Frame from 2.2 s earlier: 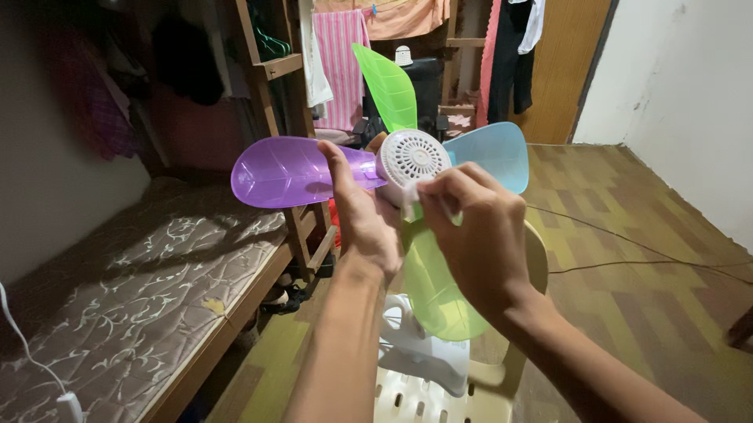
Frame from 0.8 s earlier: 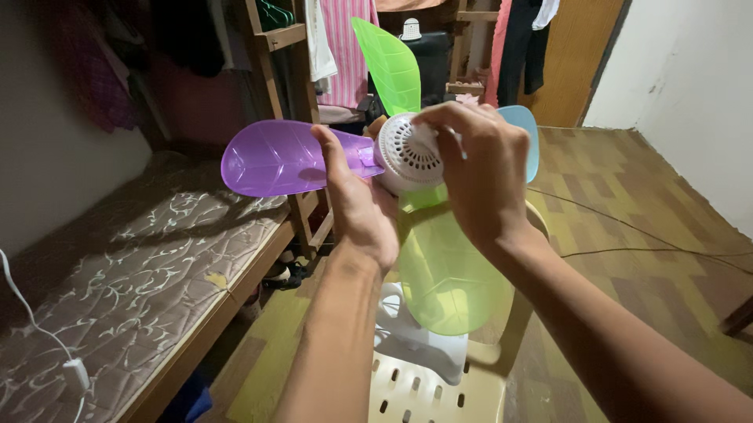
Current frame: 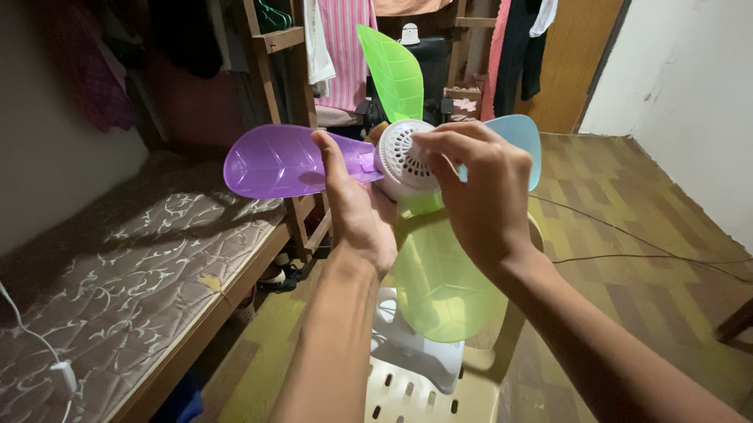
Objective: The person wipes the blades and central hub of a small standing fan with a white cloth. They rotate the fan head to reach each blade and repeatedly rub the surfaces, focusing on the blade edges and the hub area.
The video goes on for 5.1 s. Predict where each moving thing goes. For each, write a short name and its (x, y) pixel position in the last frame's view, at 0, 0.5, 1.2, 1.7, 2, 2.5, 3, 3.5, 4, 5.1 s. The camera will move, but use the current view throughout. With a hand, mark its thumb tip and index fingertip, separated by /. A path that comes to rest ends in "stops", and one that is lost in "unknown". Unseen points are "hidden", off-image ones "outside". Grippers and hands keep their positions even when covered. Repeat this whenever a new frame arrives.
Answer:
small fan with multicolored blades: (412, 154) (406, 155) (415, 156) (408, 159) (403, 157) (402, 159) (407, 164) (407, 169) (414, 178) (414, 180)
small white cloth: (420, 152) hidden hidden hidden (397, 175) (396, 175) (387, 166) (379, 157) (412, 146) (433, 153)
left hand: (310, 136)/(394, 124) (303, 135)/(380, 124) (316, 142)/(391, 133) (311, 134)/(390, 127) (302, 138)/(376, 127) (299, 141)/(378, 136) (307, 135)/(387, 132) (311, 137)/(389, 138) (318, 144)/(392, 144) (317, 147)/(394, 147)
right hand: (427, 153)/(418, 132) (427, 162)/(413, 144) (415, 144)/(405, 132) (417, 155)/(406, 140) (411, 178)/(399, 163) (409, 176)/(395, 160) (410, 166)/(398, 144) (400, 176)/(386, 163) (420, 160)/(409, 143) (435, 162)/(423, 153)

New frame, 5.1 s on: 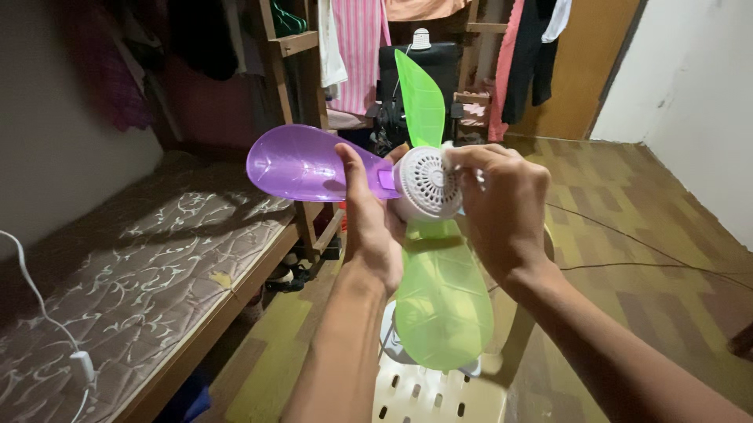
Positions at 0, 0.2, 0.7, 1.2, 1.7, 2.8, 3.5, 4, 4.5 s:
small fan with multicolored blades: (429, 182) (424, 178) (428, 179) (425, 167) (421, 168) (404, 126) (395, 118) (391, 120) (385, 116)
small white cloth: (449, 156) (384, 175) (431, 150) hidden hidden (409, 176) (426, 204) (429, 200) (449, 205)
left hand: (336, 148)/(410, 149) (332, 144)/(408, 140) (333, 146)/(411, 143) (322, 143)/(401, 133) (314, 148)/(392, 142) (304, 112)/(351, 102) (298, 106)/(369, 94) (298, 101)/(364, 95) (290, 92)/(357, 88)
right hand: (451, 165)/(440, 156) (413, 197)/(398, 186) (437, 163)/(427, 151) (455, 183)/(437, 163) (439, 189)/(424, 170) (419, 196)/(406, 180) (440, 225)/(425, 212) (442, 226)/(425, 205) (451, 190)/(437, 195)

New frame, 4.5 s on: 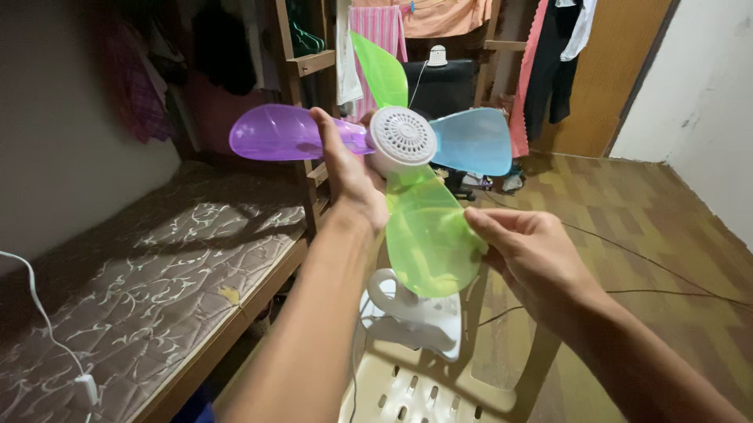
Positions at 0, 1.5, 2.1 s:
small fan with multicolored blades: (402, 136) (456, 157) (446, 169)
left hand: (308, 112)/(375, 107) (433, 140)/(445, 154) (414, 206)/(370, 194)
right hand: (471, 214)/(454, 218) (487, 187)/(470, 222) (495, 178)/(482, 213)

